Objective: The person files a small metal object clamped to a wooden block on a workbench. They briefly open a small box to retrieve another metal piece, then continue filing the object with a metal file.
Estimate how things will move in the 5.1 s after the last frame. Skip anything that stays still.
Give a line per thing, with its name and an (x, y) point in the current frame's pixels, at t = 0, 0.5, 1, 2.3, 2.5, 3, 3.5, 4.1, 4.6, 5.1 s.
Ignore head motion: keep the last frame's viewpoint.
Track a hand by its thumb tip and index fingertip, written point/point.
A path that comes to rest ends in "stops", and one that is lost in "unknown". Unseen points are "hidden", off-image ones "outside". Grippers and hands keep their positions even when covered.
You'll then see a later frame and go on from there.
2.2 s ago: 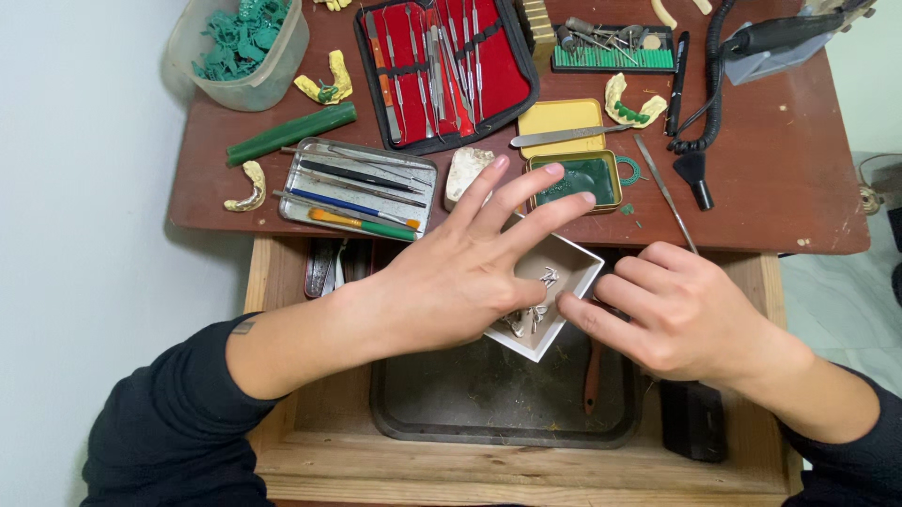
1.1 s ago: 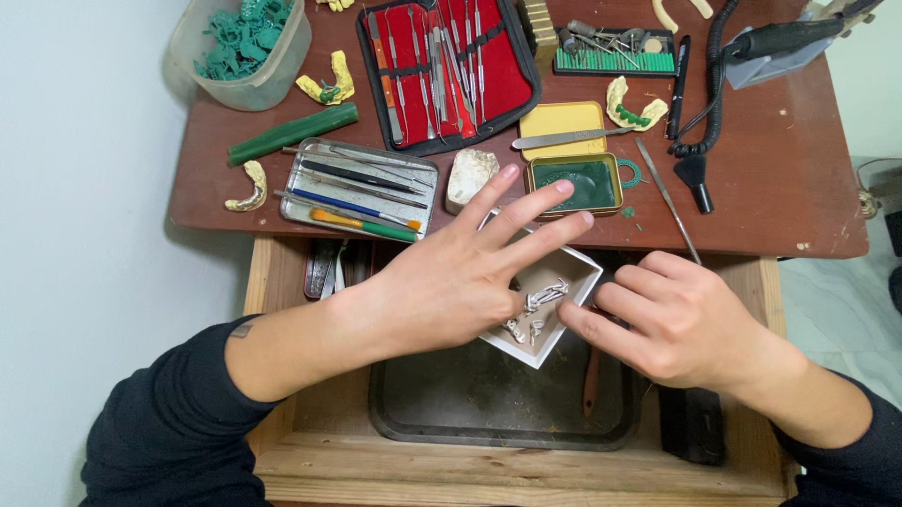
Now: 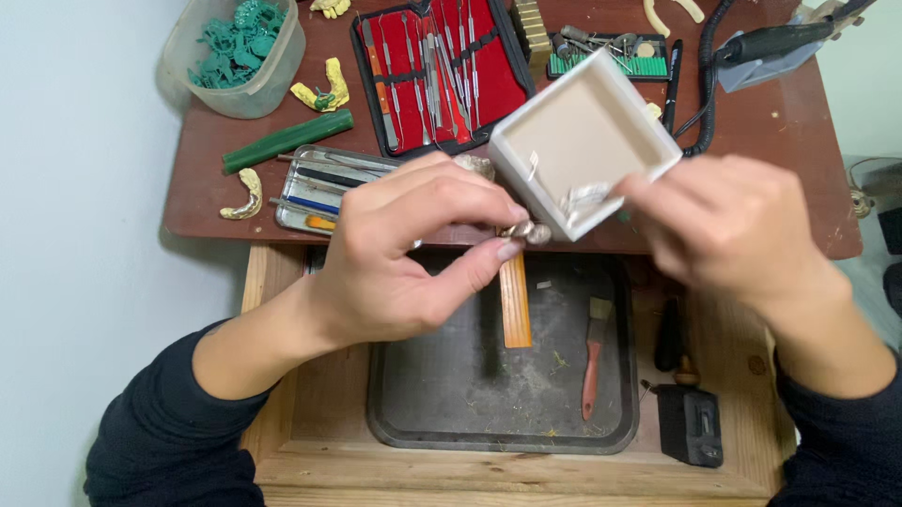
small white square box: (585, 144) outside (568, 13) (568, 13) (568, 13) hidden hidden hidden hidden hidden
silver metal tooth-cap piece: (523, 231) (487, 263) (496, 298) (494, 321) (489, 317) (494, 313) (497, 315) stops
flat metal file: (660, 202) (660, 202) (660, 202) (673, 188) (675, 182) (589, 271) (539, 314) (533, 319) (516, 315) (520, 321)
left hand: (514, 241)/(513, 224) (494, 299)/(466, 251) (504, 320)/(500, 267) (492, 321)/(500, 297) (491, 320)/(496, 300) (508, 326)/(496, 312) (505, 319)/(501, 308) (507, 323)/(500, 311) (508, 329)/(503, 309) (503, 323)/(501, 306)
right hand: (638, 190)/(626, 185) outside unknown

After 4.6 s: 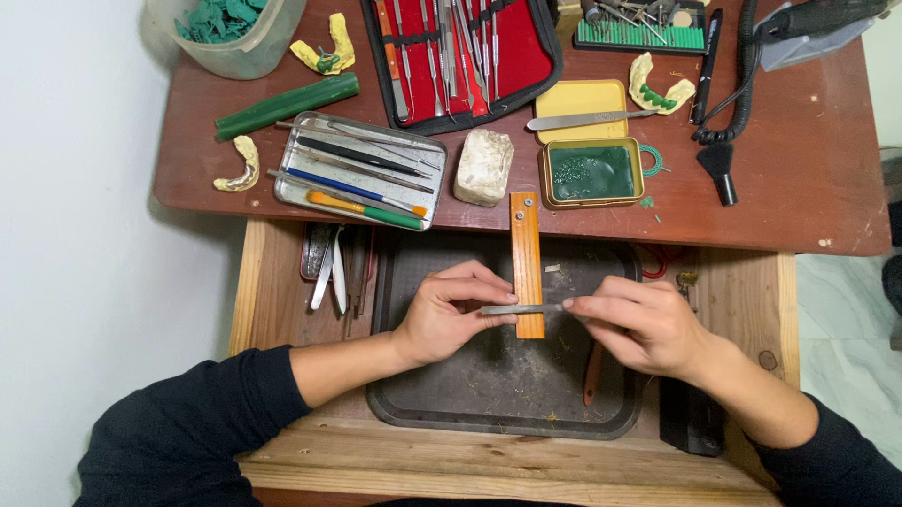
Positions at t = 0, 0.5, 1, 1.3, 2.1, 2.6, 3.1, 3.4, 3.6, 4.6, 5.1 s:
flat metal file: (530, 308) (536, 315) (534, 309) (541, 309) (528, 306) (569, 286) (523, 312) (522, 307) (521, 301) (532, 301) (541, 308)
right hand: (581, 310)/(568, 309) (592, 308)/(578, 312) (584, 307)/(573, 312) (595, 304)/(581, 310) (589, 308)/(575, 313) (616, 290)/(604, 289) (570, 310)/(566, 308) (573, 309)/(568, 309) (575, 306)/(569, 307) (579, 307)/(576, 310) (586, 310)/(582, 312)

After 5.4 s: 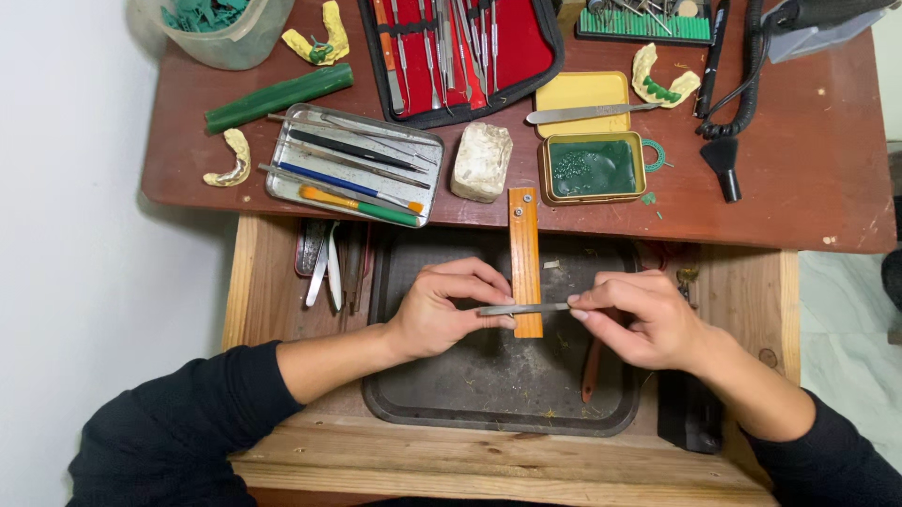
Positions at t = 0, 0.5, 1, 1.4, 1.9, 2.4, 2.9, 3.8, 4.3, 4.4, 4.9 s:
flat metal file: (527, 308) (534, 310) (539, 314) (522, 310) (571, 291) (535, 312) (543, 314) (525, 309) (535, 313) (517, 309) (540, 315)
right hand: (579, 311)/(573, 311) (584, 316)/(581, 315) (588, 314)/(582, 314) (579, 317)/(572, 317) (619, 303)/(614, 296) (585, 315)/(579, 315) (593, 316)/(587, 314) (579, 317)/(572, 316) (586, 320)/(582, 320) (574, 318)/(568, 319) (589, 319)/(584, 319)

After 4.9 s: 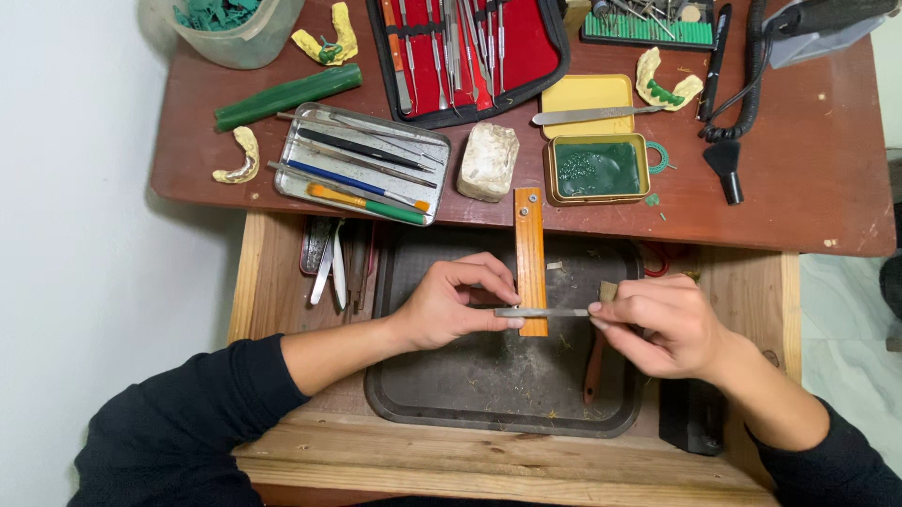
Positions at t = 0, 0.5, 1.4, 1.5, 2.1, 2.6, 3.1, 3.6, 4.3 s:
flat metal file: (545, 313) (526, 306) (521, 313) (527, 307) (520, 307) (520, 313) (518, 311) (525, 314) (520, 309)
right hand: (594, 317)/(589, 317) (578, 316)/(577, 316) (573, 322)/(568, 317) stops

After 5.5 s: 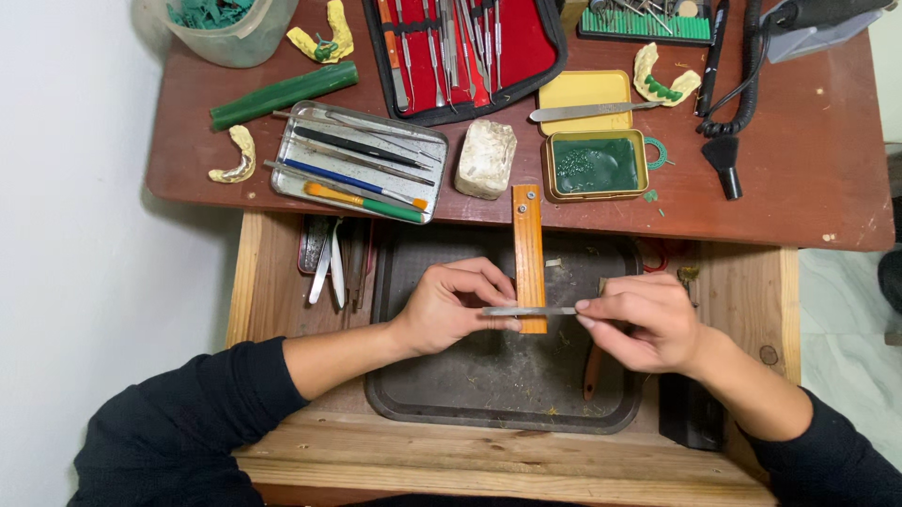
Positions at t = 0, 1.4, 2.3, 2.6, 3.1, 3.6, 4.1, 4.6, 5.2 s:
flat metal file: (531, 311) (570, 281) (549, 316) (539, 307) (525, 308) (543, 309) (527, 297) stops
left hand: (522, 331)/(514, 311) (522, 317)/(521, 295) (514, 299)/(524, 293) stops
right hand: (579, 317)/(569, 315) (619, 290)/(612, 286) (602, 317)/(595, 315) (591, 310)/(582, 306) (584, 316)/(572, 313) (594, 313)/(583, 308) (585, 309)/(573, 307) stops

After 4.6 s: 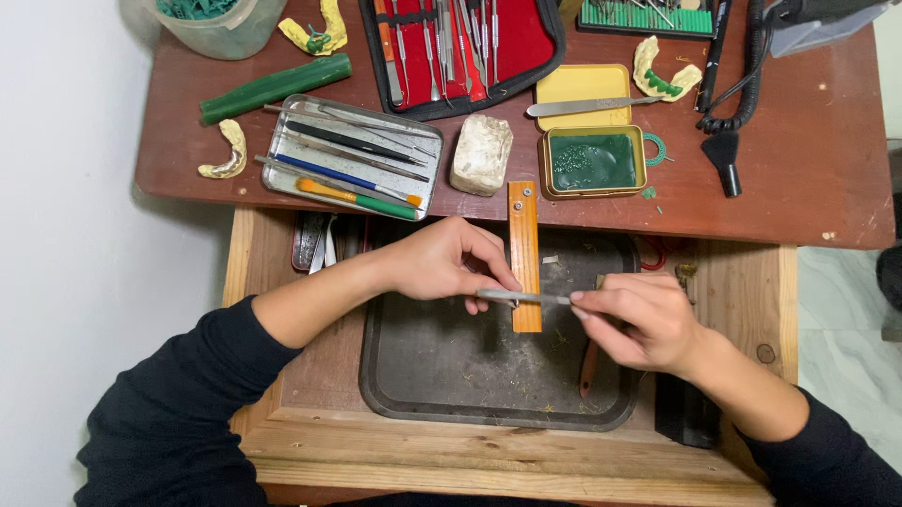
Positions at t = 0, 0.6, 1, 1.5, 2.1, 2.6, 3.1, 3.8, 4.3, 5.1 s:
flat metal file: (528, 297) (526, 298) (529, 298) (531, 293) (534, 293) (544, 307) (539, 303) (560, 310) (530, 303) (565, 312)
left hand: (506, 300)/(518, 289) (506, 302)/(517, 289) (508, 304)/(519, 291) (509, 301)/(520, 291) (509, 303)/(516, 292) (506, 303)/(518, 291) (505, 302)/(517, 290) (507, 307)/(519, 296) (508, 303)/(519, 291) (507, 323)/(516, 303)
right hand: (581, 308)/(572, 305) (576, 308)/(567, 304) (579, 307)/(569, 303) (587, 306)/(577, 303) (589, 303)/(583, 302) (598, 310)/(591, 309) (589, 311)/(579, 310) (612, 315)/(608, 307) (583, 308)/(573, 305) (619, 310)/(615, 303)

